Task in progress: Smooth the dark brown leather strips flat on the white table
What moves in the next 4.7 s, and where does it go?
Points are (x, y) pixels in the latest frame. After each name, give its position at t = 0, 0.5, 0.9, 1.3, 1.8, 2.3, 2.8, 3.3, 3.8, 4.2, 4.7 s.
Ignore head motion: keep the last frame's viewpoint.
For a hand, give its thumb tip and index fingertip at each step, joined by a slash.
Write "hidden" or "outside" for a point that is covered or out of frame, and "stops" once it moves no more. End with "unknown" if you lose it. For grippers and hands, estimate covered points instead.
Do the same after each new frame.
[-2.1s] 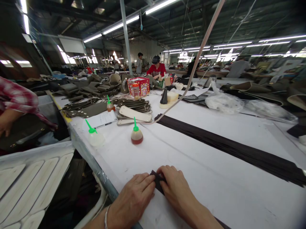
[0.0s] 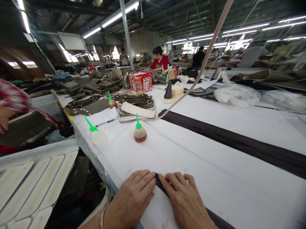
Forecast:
dark brown leather strip: (191, 204) (190, 201) (190, 202) (193, 202) (201, 213) (207, 216) (216, 221) outside outside outside outside
left hand: (151, 190)/(159, 181) (149, 188)/(157, 180) (150, 188)/(161, 181) (149, 189)/(158, 180) (153, 186)/(162, 184) (155, 188)/(165, 181) (156, 187)/(169, 184) (156, 186)/(178, 187) (162, 190)/(179, 191) (167, 192)/(190, 196) (199, 210)/(221, 209)
right hand: (172, 188)/(159, 175) (172, 190)/(157, 175) (172, 189)/(158, 175) (169, 188)/(156, 175) (174, 186)/(166, 185) (178, 194)/(172, 195) (186, 199)/(179, 196) (201, 209)/(193, 205) (221, 222)/(217, 228) outside outside

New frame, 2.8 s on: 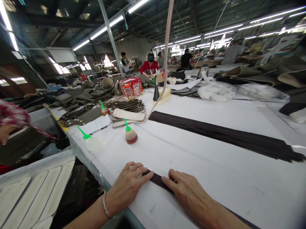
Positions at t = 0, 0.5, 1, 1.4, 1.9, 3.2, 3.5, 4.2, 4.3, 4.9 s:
dark brown leather strip: (191, 198) (203, 205) (217, 210) (228, 216) (247, 228) outside outside outside outside outside
left hand: (143, 179)/(155, 175) (143, 178)/(162, 176) (149, 180)/(163, 179) (152, 182)/(171, 182) (175, 190)/(192, 186) (182, 202)/(216, 205) (196, 205)/(221, 210) (201, 210)/(238, 217) (202, 210)/(238, 217) (215, 219)/(248, 228)
right hand: (170, 186)/(164, 184) (182, 191)/(174, 189) (195, 197)/(192, 203) (211, 206)/(205, 212) (220, 209)/(211, 212) outside outside outside outside outside

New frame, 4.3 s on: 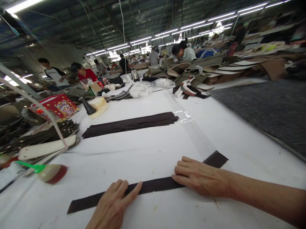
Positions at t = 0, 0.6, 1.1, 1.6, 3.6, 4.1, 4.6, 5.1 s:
dark brown leather strip: (153, 186) (158, 186) (156, 194) (159, 194) (104, 197) (63, 205) (120, 217) (108, 205)
left hand: (119, 197)/(141, 182) (127, 196)/(145, 185) (138, 195)/(151, 185) (145, 200)/(157, 186) (63, 210)/(61, 191) (62, 214)/(68, 193) (65, 209)/(76, 187) (116, 211)/(128, 200)
right hand: (181, 179)/(181, 184) (194, 178)/(193, 186) (185, 192)/(181, 198) (189, 192)/(180, 193) unknown

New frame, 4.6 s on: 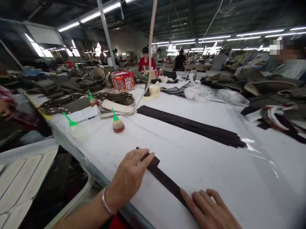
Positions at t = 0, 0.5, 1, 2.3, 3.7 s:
dark brown leather strip: (184, 198) (164, 178) (164, 176) (165, 179) (169, 188)
left hand: (137, 157)/(147, 148) (174, 188)/(186, 188) (177, 197)/(185, 193) (178, 201)/(196, 202) (207, 219)/(226, 226)

